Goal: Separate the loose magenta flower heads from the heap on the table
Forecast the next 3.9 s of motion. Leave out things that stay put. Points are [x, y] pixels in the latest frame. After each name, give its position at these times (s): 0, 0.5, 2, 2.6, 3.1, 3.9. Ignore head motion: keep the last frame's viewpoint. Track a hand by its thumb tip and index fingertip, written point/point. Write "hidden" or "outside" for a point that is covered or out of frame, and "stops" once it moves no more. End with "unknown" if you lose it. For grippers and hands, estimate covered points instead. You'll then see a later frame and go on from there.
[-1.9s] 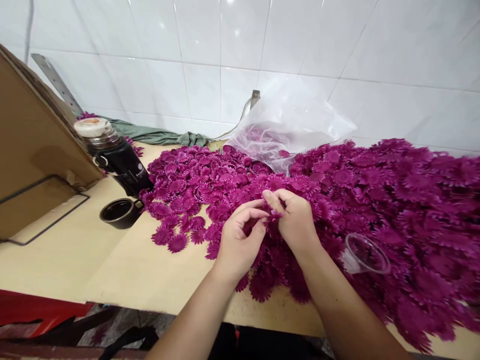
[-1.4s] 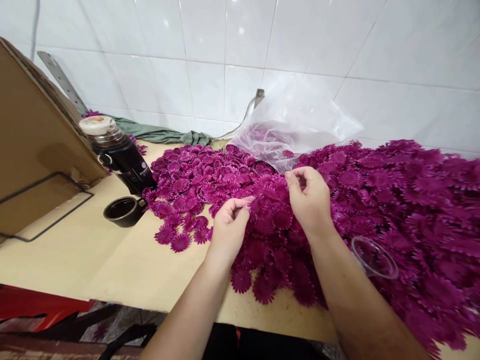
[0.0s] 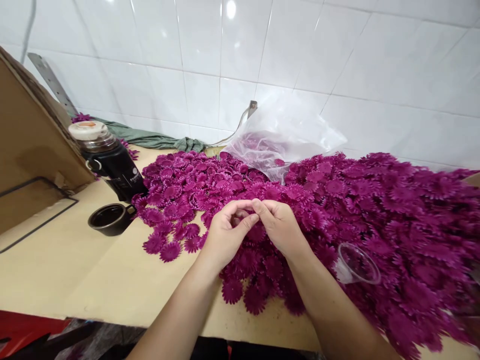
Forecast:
stack of magenta flower heads: [253, 208] [253, 210] [253, 206] [256, 213] [252, 216] [239, 208]
left hand: [257, 215]/[254, 208] [254, 210]/[251, 211] [252, 207]/[248, 198] [268, 216]/[255, 226] [268, 214]/[248, 228] [244, 209]/[243, 199]
right hand: [250, 200]/[268, 221] [248, 203]/[262, 218] [276, 199]/[281, 193] [264, 206]/[271, 224] [252, 220]/[254, 217] [274, 204]/[282, 199]

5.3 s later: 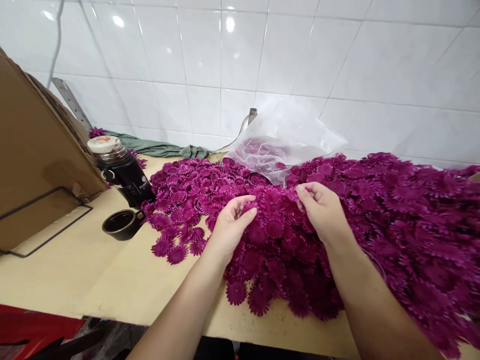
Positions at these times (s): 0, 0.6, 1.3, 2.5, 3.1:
left hand: [259, 209]/[255, 198] [256, 210]/[259, 203] [256, 221]/[249, 235] [253, 198]/[252, 186] [245, 193]/[242, 187]
right hand: [293, 187]/[296, 193] [290, 194]/[295, 189] [270, 219]/[269, 219] [309, 186]/[312, 181] [310, 186]/[306, 184]

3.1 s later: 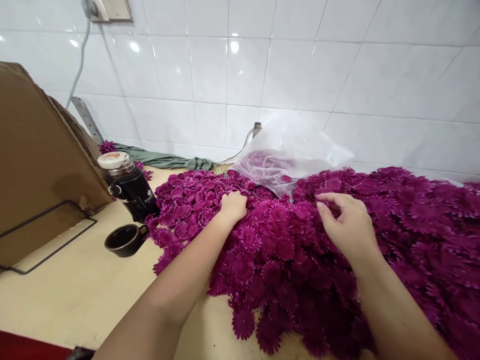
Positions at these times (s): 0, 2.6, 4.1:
stack of magenta flower heads: hidden [250, 179] [284, 251]
left hand: [250, 207]/[247, 201] [256, 179]/[252, 185] [293, 243]/[284, 262]
right hand: [320, 204]/[315, 200] [341, 285]/[330, 286] [289, 259]/[286, 250]

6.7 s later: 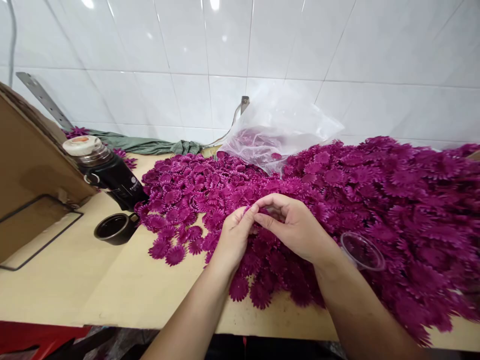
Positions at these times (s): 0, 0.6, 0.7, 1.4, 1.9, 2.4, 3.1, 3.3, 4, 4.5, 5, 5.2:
stack of magenta flower heads: [252, 212] [256, 215] [254, 214] [259, 211] [248, 209] [251, 208] [266, 208] [264, 207] [257, 232] [253, 217] [258, 219] [251, 213]
left hand: [260, 203]/[256, 222] [267, 212]/[264, 217] [265, 209]/[260, 220] [270, 214]/[261, 210] [256, 208]/[252, 220] [261, 202]/[252, 224] [272, 210]/[267, 224] [269, 208]/[264, 222] [264, 222]/[256, 235] [262, 211]/[260, 216] [264, 212]/[264, 219] [260, 204]/[251, 221]
right hand: [255, 215]/[253, 212] [290, 181]/[288, 172] [273, 195]/[270, 185] [278, 192]/[279, 195] [299, 177]/[301, 176] [255, 217]/[252, 209] [275, 184]/[276, 193] [273, 182]/[274, 189] [293, 176]/[301, 174] [280, 191]/[284, 182] [277, 189]/[279, 187] [279, 186]/[284, 174]

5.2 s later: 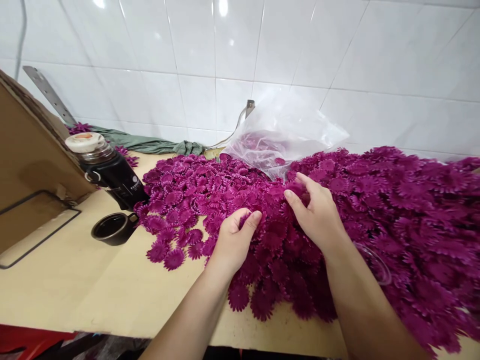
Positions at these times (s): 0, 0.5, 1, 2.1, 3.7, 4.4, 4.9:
stack of magenta flower heads: [255, 219] [246, 219] [235, 224] [251, 229] [240, 229] [253, 232] [236, 236]
left hand: [265, 210]/[254, 228] [256, 208]/[250, 222] [249, 214]/[242, 223] [263, 221]/[254, 236] [248, 220]/[235, 242] [264, 232]/[255, 242] [245, 226]/[246, 228]
right hand: [284, 192]/[289, 180] [293, 215]/[293, 209] [274, 230]/[264, 233] [279, 199]/[292, 207] [357, 264]/[358, 259] [259, 214]/[263, 229] [284, 172]/[284, 164]

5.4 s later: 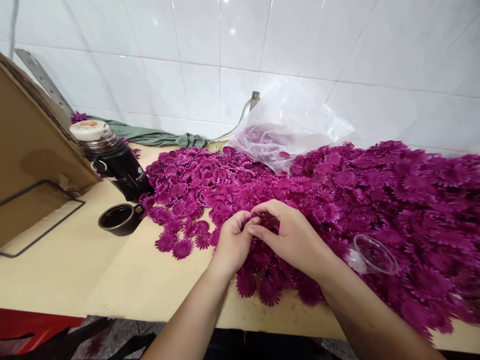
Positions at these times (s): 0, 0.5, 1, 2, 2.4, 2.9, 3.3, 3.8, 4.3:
stack of magenta flower heads: [256, 221] [255, 216] [242, 219] [248, 220] [247, 221] [249, 210] [256, 234] [249, 221] [252, 222]
left hand: [266, 216]/[257, 228] [268, 217]/[260, 221] [253, 209]/[244, 225] [258, 216]/[253, 221] [251, 212]/[250, 230] [261, 210]/[256, 216] [268, 224]/[259, 235] [259, 214]/[254, 224] [265, 220]/[258, 226]
right hand: [250, 224]/[249, 220] [261, 200]/[255, 204] [281, 179]/[285, 166] [270, 188]/[270, 169] [247, 228]/[242, 220] [259, 190]/[258, 197] [303, 162]/[304, 166] [251, 224]/[246, 214] [264, 199]/[261, 206]

